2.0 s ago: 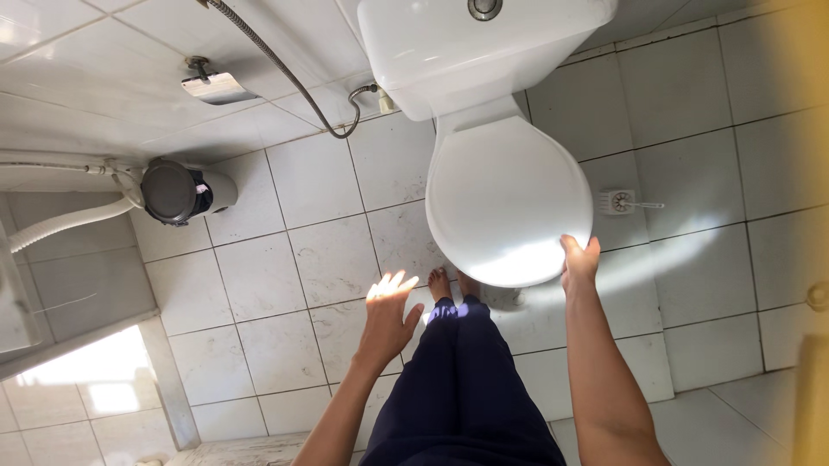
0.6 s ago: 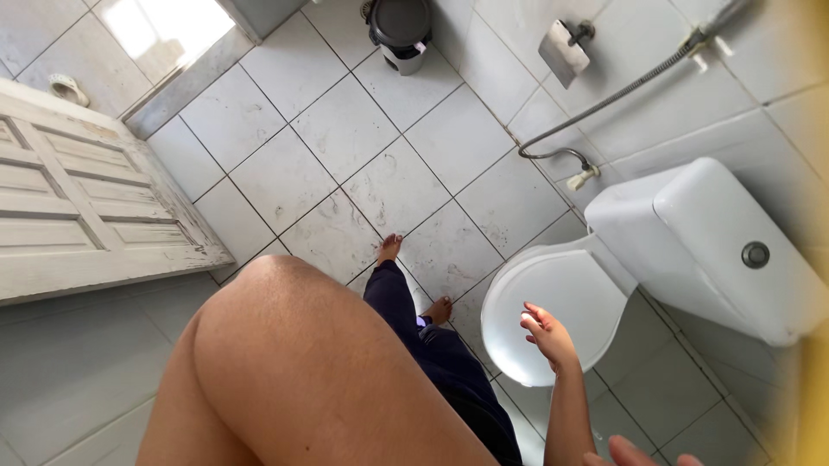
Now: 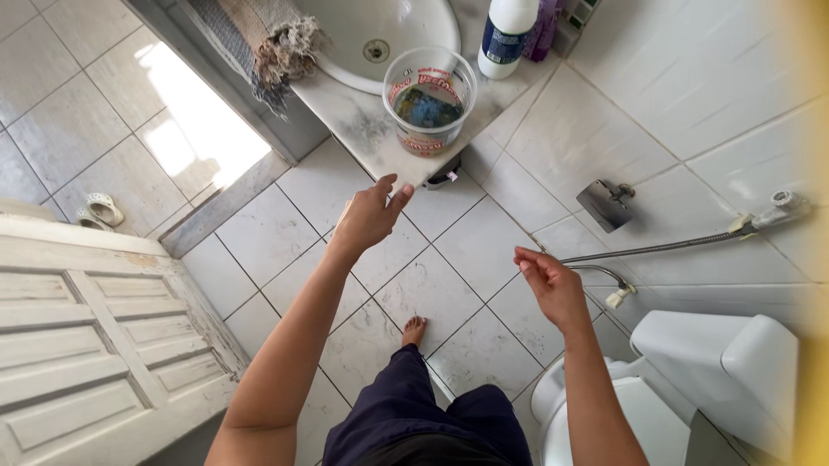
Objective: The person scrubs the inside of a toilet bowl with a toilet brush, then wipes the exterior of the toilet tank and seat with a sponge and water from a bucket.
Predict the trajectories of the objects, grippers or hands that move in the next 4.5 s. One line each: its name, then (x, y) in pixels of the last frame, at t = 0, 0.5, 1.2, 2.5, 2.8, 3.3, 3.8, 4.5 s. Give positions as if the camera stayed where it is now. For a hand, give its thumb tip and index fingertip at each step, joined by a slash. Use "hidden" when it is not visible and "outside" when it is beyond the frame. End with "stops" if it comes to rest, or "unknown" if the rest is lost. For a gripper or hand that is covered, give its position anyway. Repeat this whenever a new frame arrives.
clear plastic bucket: (429, 104) (428, 126) (498, 148) outside outside outside outside outside
yellow and green sponge: (426, 109) (409, 128) (495, 120) (617, 443) outside outside (623, 432) (668, 465)
left hand: (414, 185)/(394, 177) (413, 155)/(395, 137) (466, 182)/(467, 139) outside/(632, 433) outside outside/(632, 436) (608, 437)/(625, 411) (627, 448)/(627, 416)
right hand: (521, 263)/(517, 250) (419, 146)/(410, 122) (511, 139)/(505, 116) (614, 457)/(612, 427) outside outside (590, 434)/(618, 422) (657, 457)/(657, 461)

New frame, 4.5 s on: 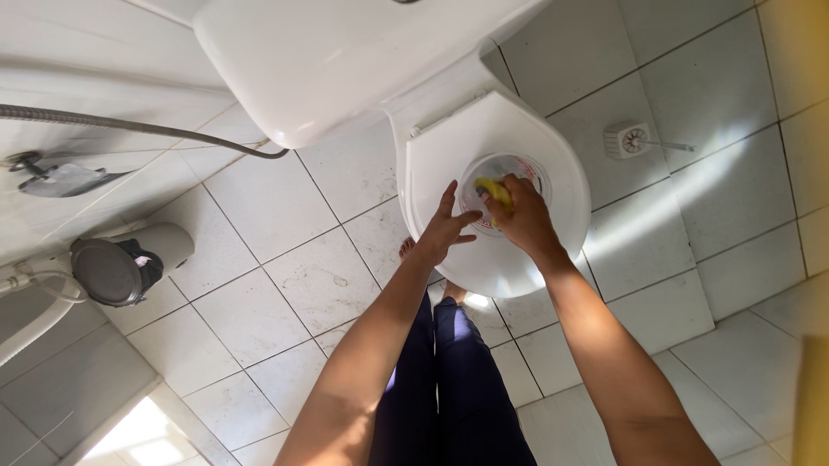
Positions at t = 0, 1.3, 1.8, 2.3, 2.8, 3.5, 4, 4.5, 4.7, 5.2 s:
yellow and green sponge: (494, 192) (365, 51) (340, 47) (374, 40) (380, 67) (384, 38) (389, 51) (416, 57) (447, 7) outside
left hand: (477, 217)/(453, 183) (281, 68)/(298, 42) (310, 178)/(333, 152) (297, 189)/(334, 154) (280, 189)/(321, 153) (344, 127)/(303, 92) (355, 129)/(309, 88) (376, 147)/(314, 87) stops
right hand: (485, 196)/(496, 185) (341, 77)/(345, 6) (313, 102)/(309, 36) (349, 90)/(343, 29) (362, 116)/(344, 60) (367, 72)/(365, 17) (371, 85)/(369, 28) (392, 90)/(394, 31) (415, 47)/outside (450, 28)/outside

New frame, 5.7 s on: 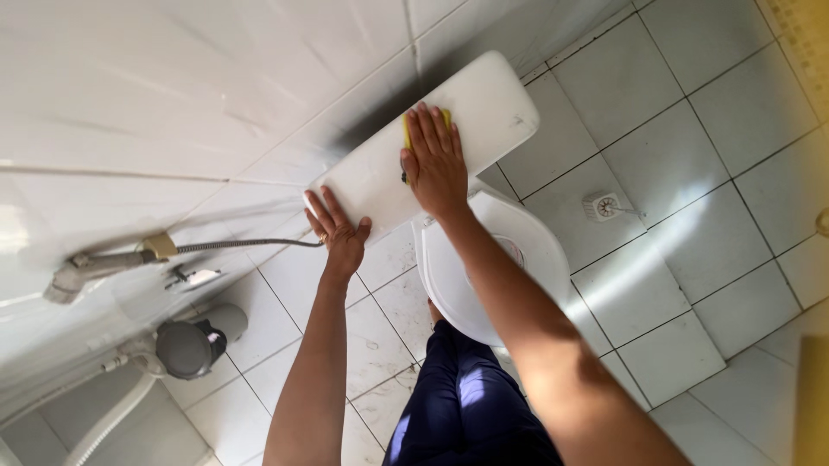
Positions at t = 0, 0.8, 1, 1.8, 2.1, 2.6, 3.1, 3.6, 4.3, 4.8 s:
yellow and green sponge: (426, 131) (511, 263) (506, 243) (483, 148) (498, 126) (478, 143) (457, 158) (492, 149) (450, 84) (437, 87)
right hand: (406, 150)/(413, 114) (507, 272)/(517, 257) (506, 272)/(512, 259) (457, 157)/(481, 128) (458, 141)/(487, 114) (458, 141)/(488, 115) (428, 164)/(460, 140) (498, 128)/(531, 116) (436, 102)/(440, 72) (434, 112)/(438, 82)

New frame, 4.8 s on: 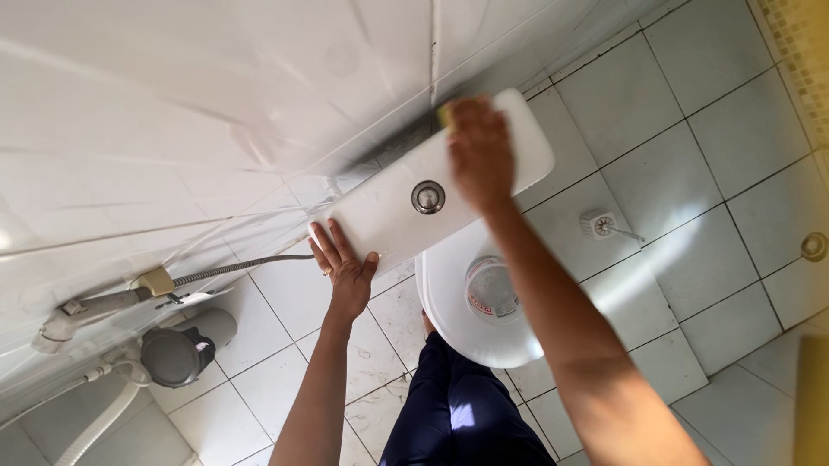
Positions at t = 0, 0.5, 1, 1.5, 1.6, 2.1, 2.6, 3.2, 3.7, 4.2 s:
yellow and green sponge: (459, 116) (475, 117) (372, 204) (370, 226) (406, 218) (365, 221) (346, 218) (347, 196) (394, 200) (469, 167)
left hand: (378, 253)/(330, 221) (373, 252)/(327, 220) (372, 250)/(326, 217) (370, 252)/(324, 219) (369, 253)/(322, 219) (340, 271)/(308, 249) (306, 293)/(326, 263) (289, 294)/(309, 266) (328, 254)/(320, 224) (357, 228)/(338, 200)
right hand: (455, 142)/(460, 110) (462, 142)/(467, 107) (376, 228)/(369, 196) (376, 244)/(368, 211) (393, 239)/(386, 205) (355, 237)/(342, 203) (341, 244)/(320, 218) (340, 221)/(322, 195) (377, 228)/(360, 200) (442, 190)/(441, 154)

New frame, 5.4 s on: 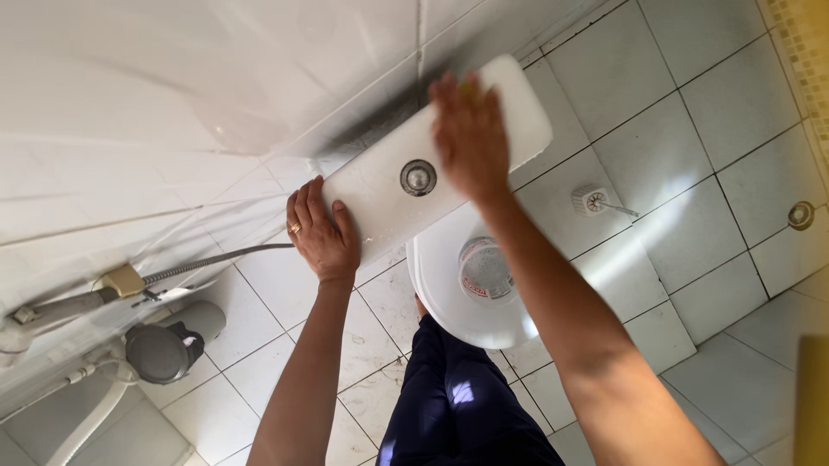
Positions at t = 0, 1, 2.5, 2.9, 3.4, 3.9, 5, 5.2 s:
yellow and green sponge: (462, 95) (531, 86) (504, 265) (505, 275) (460, 230) (425, 249) (491, 180) (445, 232)
left hand: (336, 199)/(317, 177) (335, 195)/(316, 173) (357, 207)/(337, 186) (361, 204)/(339, 186) (369, 230)/(345, 211) stops
right hand: (441, 124)/(446, 85) (520, 86)/(544, 68) (508, 268)/(507, 256) (504, 270)/(501, 251) (463, 238)/(479, 209) (433, 248)/(446, 226) (480, 198)/(490, 181) (444, 234)/(453, 219)

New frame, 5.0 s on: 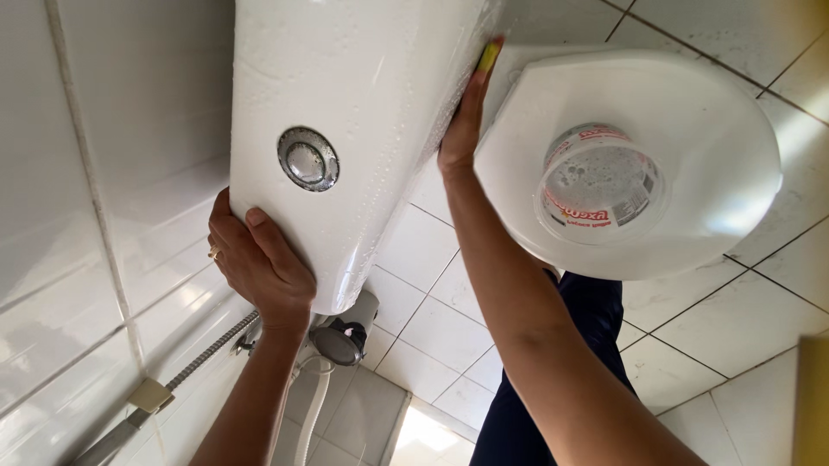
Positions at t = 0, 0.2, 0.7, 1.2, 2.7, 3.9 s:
yellow and green sponge: (488, 58) (437, 165) (503, 32) outside hidden (456, 248)
left hand: (254, 211)/(235, 188) (257, 210)/(240, 186) (262, 200)/(245, 179) (274, 196)/(257, 176) (258, 192)/(232, 168) (252, 174)/(219, 149)
right hand: (476, 93)/(492, 63) (430, 170)/(449, 142) (491, 58)/(506, 37) (515, 13)/outside (449, 158)/(452, 132) (467, 233)/(468, 219)

